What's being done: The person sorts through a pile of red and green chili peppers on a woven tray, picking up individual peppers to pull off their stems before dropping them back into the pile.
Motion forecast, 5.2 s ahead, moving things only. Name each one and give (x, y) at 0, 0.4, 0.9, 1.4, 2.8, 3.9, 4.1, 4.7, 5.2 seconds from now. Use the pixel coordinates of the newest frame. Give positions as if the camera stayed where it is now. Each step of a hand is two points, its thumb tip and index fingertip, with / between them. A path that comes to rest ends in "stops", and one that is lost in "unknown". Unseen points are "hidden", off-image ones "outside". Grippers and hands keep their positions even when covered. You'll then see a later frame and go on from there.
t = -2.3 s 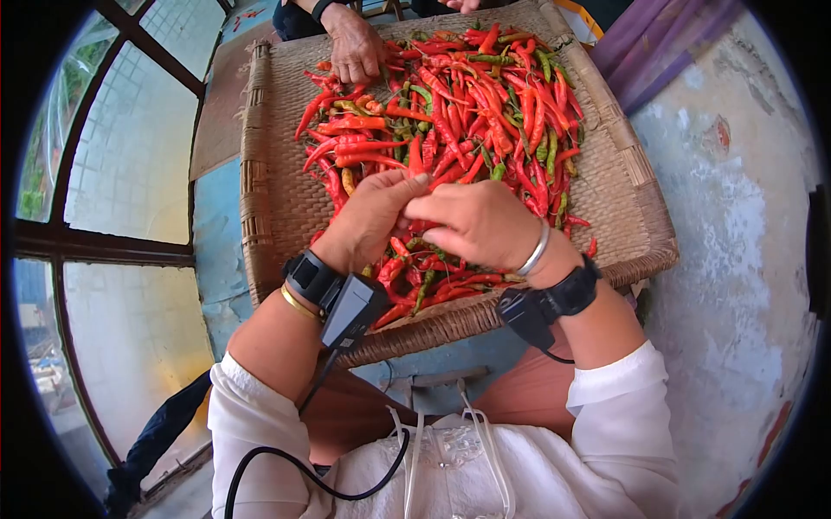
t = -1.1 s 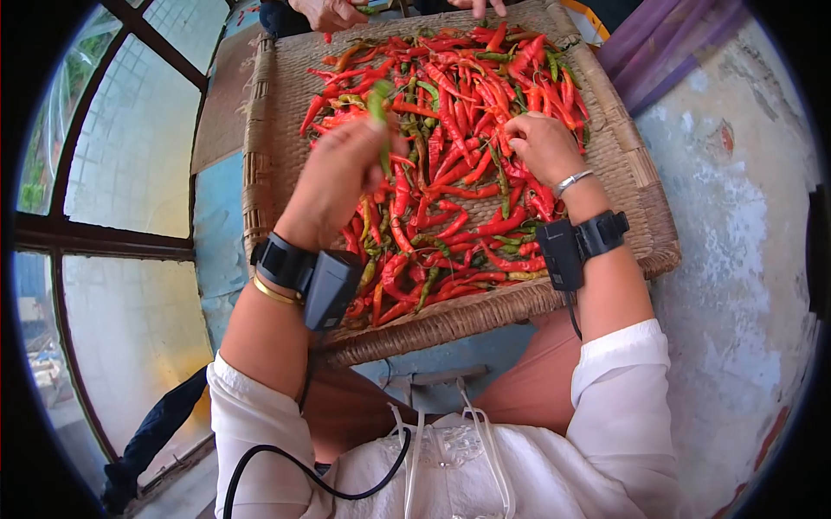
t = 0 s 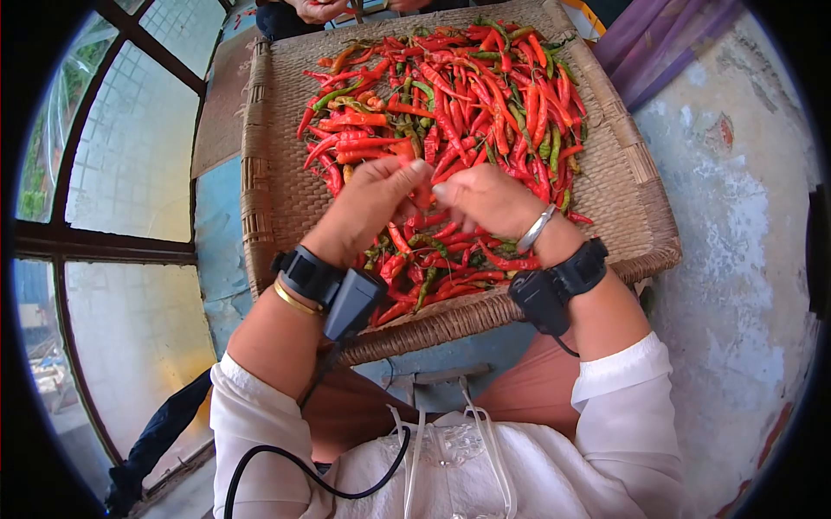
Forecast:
red chili pepper: (417, 175) (355, 120) (361, 120) (361, 120) (361, 120) hidden hidden hidden hidden
red chili pepper: hidden hidden hidden hidden (449, 161) (346, 42) hidden hidden hidden
orange-red chili pepper: hidden hidden hidden hidden (468, 190) (377, 110) hidden hidden hidden
wrinkled green chili pepper: hidden hidden hidden hidden (488, 227) (480, 192) (456, 183) hidden hidden
left hand: (419, 163)/(431, 180) (365, 128)/(389, 133) (462, 217)/(470, 197) (328, 122)/(340, 129) (452, 204)/(449, 205) (372, 130)/(375, 129) (467, 214)/(465, 211) (373, 128)/(385, 140) (427, 170)/(428, 147)
right hand: (439, 196)/(446, 209) (515, 175)/(517, 172) (476, 208)/(486, 208) (496, 158)/(502, 152) (450, 187)/(458, 194) (461, 182)/(456, 179) (447, 187)/(442, 180) (489, 141)/(494, 123) (456, 169)/(458, 170)

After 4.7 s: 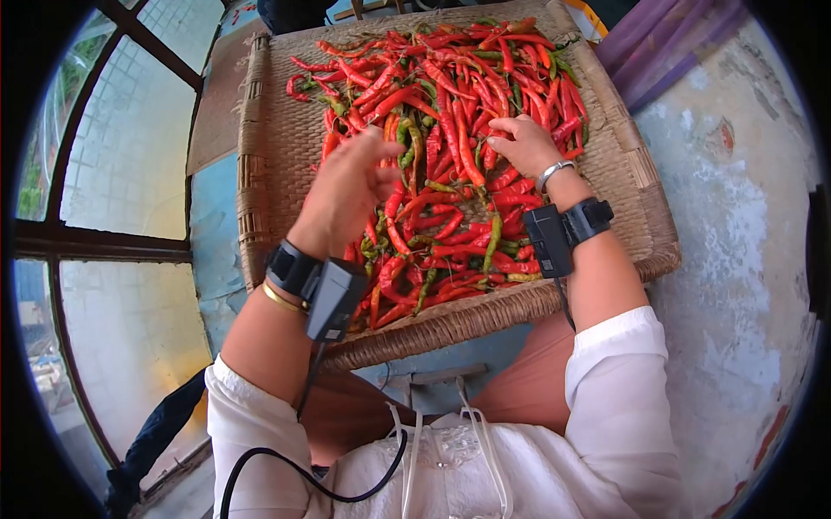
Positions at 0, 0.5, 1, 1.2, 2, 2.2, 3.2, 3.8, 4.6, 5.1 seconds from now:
orange-red chili pepper: hidden (446, 142) (452, 158) (363, 99) hidden hidden hidden hidden hidden hidden
long orange-red chili pepper: hidden hidden hidden hidden (397, 141) (337, 109) hidden hidden hidden hidden
left hand: (375, 128)/(387, 139) (430, 172)/(431, 148) (439, 195)/(438, 201) (362, 117)/(375, 129) (407, 154)/(418, 175) (305, 111)/(330, 115) (334, 111)/(364, 115) (435, 178)/(441, 173) (416, 160)/(428, 161) (423, 168)/(435, 174)
right hand: (491, 141)/(497, 123) (460, 171)/(461, 172) (506, 121)/(484, 142) (473, 162)/(492, 168) (515, 123)/(519, 133) (540, 118)/(550, 117) (485, 142)/(497, 148) (439, 174)/(442, 177) (530, 136)/(548, 130) (431, 196)/(436, 199)

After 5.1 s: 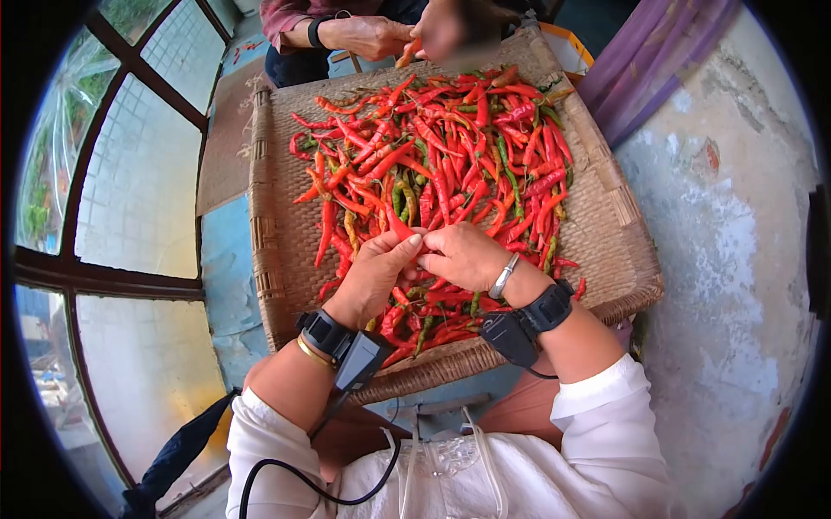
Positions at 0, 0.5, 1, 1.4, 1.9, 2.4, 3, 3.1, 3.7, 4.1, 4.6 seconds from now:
long curved green chili pepper: hidden hidden (468, 177) (446, 224) (461, 191) (386, 212) (331, 177) stops
red chili pepper: hidden hidden hidden (437, 255) (385, 176) hidden hidden hidden hidden hidden hidden
red chili pepper: hidden hidden hidden hidden hidden hidden hidden hidden hidden (433, 227) (444, 260)
left hand: (414, 235)/(425, 238) (348, 201)/(368, 205) (404, 229)/(417, 228) (442, 266)/(449, 256) (346, 187)/(353, 181) (375, 207)/(380, 223) (425, 279)/(419, 274) (427, 285)/(418, 285) (401, 224)/(413, 223) (411, 232)/(420, 229) (431, 252)/(437, 257)
right hand: (422, 259)/(428, 259) (508, 184)/(519, 170) (490, 197)/(496, 191) (457, 235)/(451, 234) (481, 195)/(469, 185) (427, 249)/(424, 245) (445, 265)/(446, 261) (446, 256)/(447, 256) (433, 211)/(427, 186) (439, 232)/(439, 218) (419, 230)/(415, 219)

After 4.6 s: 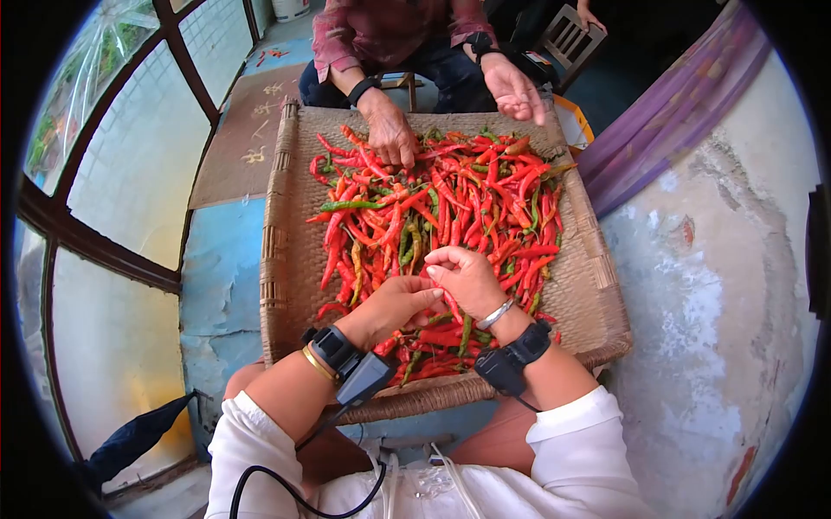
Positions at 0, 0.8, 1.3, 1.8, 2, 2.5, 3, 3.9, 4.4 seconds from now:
orange-red chili pepper: hidden hidden (450, 268) (408, 256) hidden hidden hidden hidden hidden
left hand: (440, 291)/(442, 296) (401, 244)/(409, 246) (428, 266)/(435, 274) (404, 239)/(412, 251) (361, 225)/(379, 229) (360, 222)/(384, 230) (444, 292)/(450, 286) (438, 284)/(444, 289) (451, 310)/(456, 309)
right hand: (430, 270)/(426, 260) (510, 239)/(514, 219) (469, 255)/(465, 248) (469, 295)/(468, 290) (499, 290)/(499, 272) (493, 301)/(490, 294) (459, 301)/(461, 300) (477, 328)/(482, 312) (478, 316)/(483, 310)

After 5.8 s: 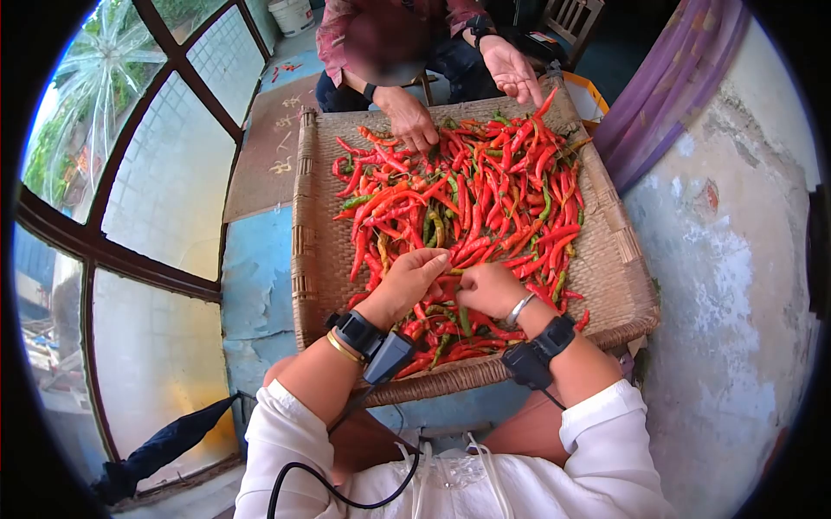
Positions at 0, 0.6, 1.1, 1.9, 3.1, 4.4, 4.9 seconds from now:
yellow-green chili pepper: (464, 318) (476, 278) (385, 188) hidden hidden hidden hidden
left hand: (445, 256)/(451, 255) (465, 299)/(459, 305) (394, 209)/(408, 218) (442, 259)/(447, 266) (461, 281)/(465, 265) (477, 293)/(481, 289) (386, 204)/(392, 198)
right hand: (460, 292)/(464, 288) (479, 253)/(478, 256) (472, 253)/(469, 260) (454, 275)/(451, 265) (452, 279)/(454, 285) (483, 268)/(480, 270) (559, 247)/(556, 241)

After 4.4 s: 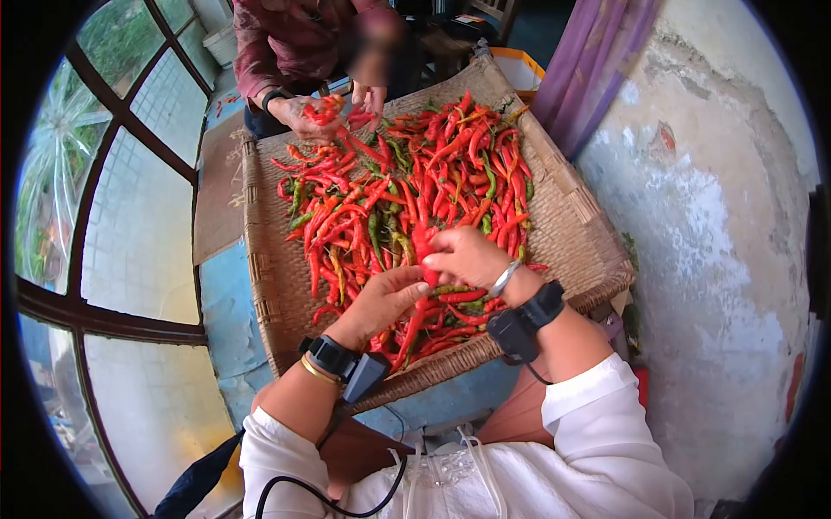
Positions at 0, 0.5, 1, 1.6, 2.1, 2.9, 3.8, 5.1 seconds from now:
long red chili pepper: hidden hidden (448, 256) (363, 226) hidden hidden hidden hidden
long red chili pepper: hidden hidden hidden hidden hidden (339, 209) (311, 194) hidden
left hand: (425, 285)/(431, 280) (319, 217)/(326, 209) (410, 271)/(415, 264) (344, 224)/(358, 227) (404, 265)/(413, 264) (314, 216)/(324, 215) (370, 240)/(377, 233) (406, 268)/(421, 272)
right hand: (427, 260)/(426, 262) (510, 221)/(507, 216) (471, 244)/(474, 244) (470, 250)/(469, 243) (484, 248)/(487, 247) (471, 243)/(464, 228) (460, 143)/(472, 117) (420, 286)/(424, 284)

